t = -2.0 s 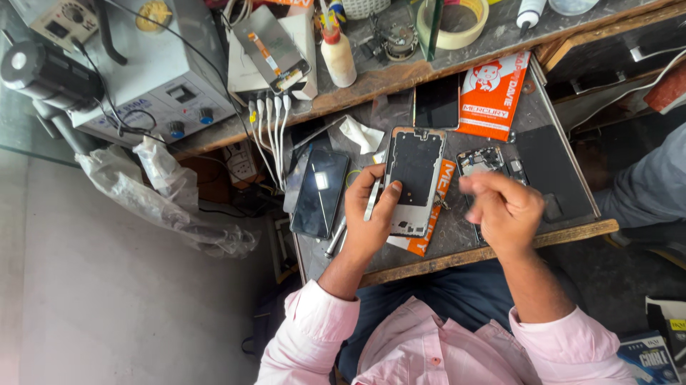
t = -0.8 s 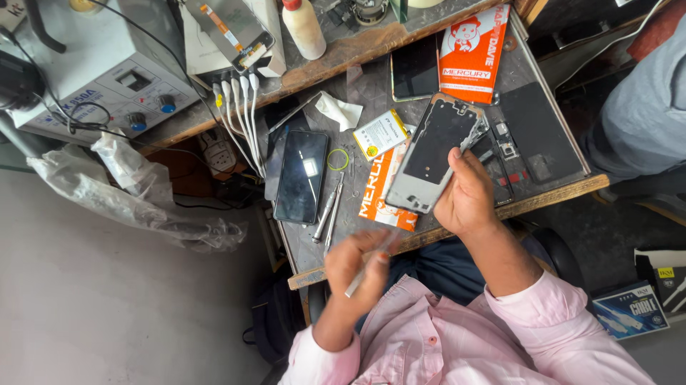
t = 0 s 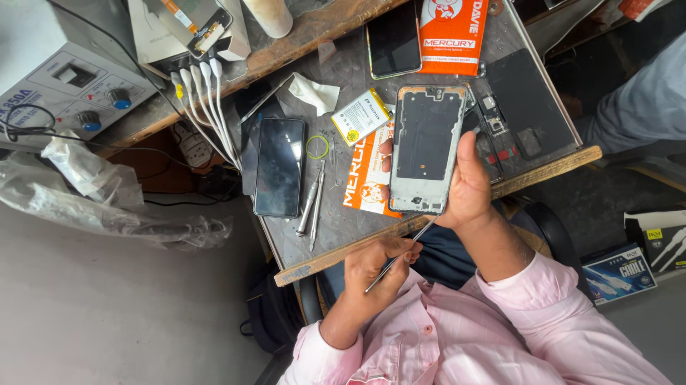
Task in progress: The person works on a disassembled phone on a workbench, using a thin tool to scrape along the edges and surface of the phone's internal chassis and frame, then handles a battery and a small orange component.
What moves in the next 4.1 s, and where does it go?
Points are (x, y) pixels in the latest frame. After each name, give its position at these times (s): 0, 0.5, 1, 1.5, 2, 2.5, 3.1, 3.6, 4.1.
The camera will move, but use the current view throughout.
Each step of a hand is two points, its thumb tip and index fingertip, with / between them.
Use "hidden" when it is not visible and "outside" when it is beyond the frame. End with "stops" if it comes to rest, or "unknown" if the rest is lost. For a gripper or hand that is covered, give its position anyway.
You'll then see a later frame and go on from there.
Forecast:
metal tweezers: (398, 259) (406, 256) (418, 259) (424, 255) (424, 255) (431, 233) (434, 218) (441, 188) (436, 206)
left hand: (404, 252)/(407, 247) (413, 251)/(414, 245) (427, 258)/(427, 246) (432, 252)/(431, 240) (434, 249)/(435, 235) (443, 225)/(444, 210) (447, 207)/(445, 197) (451, 187)/(450, 176) (447, 206)/(447, 198)
right hand: (477, 131)/(399, 126) (481, 131)/(407, 124) (497, 132)/(423, 114) (505, 136)/(419, 117) (516, 139)/(413, 127) (514, 142)/(412, 126) (512, 140)/(409, 131) (504, 152)/(406, 150) (508, 150)/(408, 138)

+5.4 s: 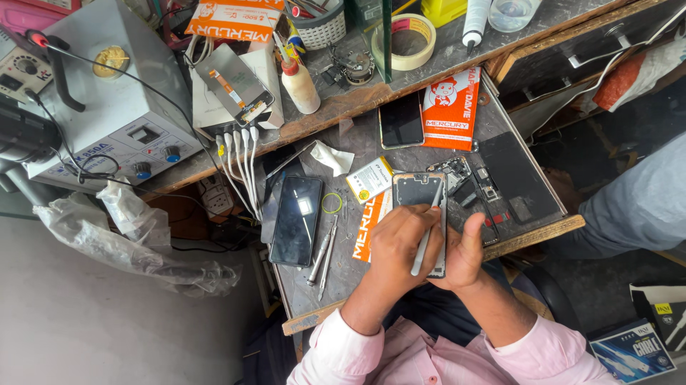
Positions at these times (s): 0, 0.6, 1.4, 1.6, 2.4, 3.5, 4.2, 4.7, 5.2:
phone chassis frame: (420, 201) (426, 221) (429, 215) (435, 214) (435, 213) (430, 215) (431, 217) (434, 215) (428, 217)
metal tweezers: (428, 230) (422, 297) (428, 292) (418, 295) (423, 297) (404, 288) (417, 283) (420, 281) (436, 239)
left hand: (437, 226)/(435, 214) (434, 288)/(434, 279) (438, 287)/(441, 274) (420, 294)/(420, 265) (431, 290)/(432, 274) (411, 280)/(421, 270) (419, 287)/(427, 276) (422, 285)/(430, 273) (432, 255)/(441, 236)
right hand: (485, 218)/(411, 210) (493, 209)/(404, 205) (498, 210)/(409, 203) (504, 213)/(415, 200) (504, 210)/(418, 197) (500, 204)/(414, 198) stops

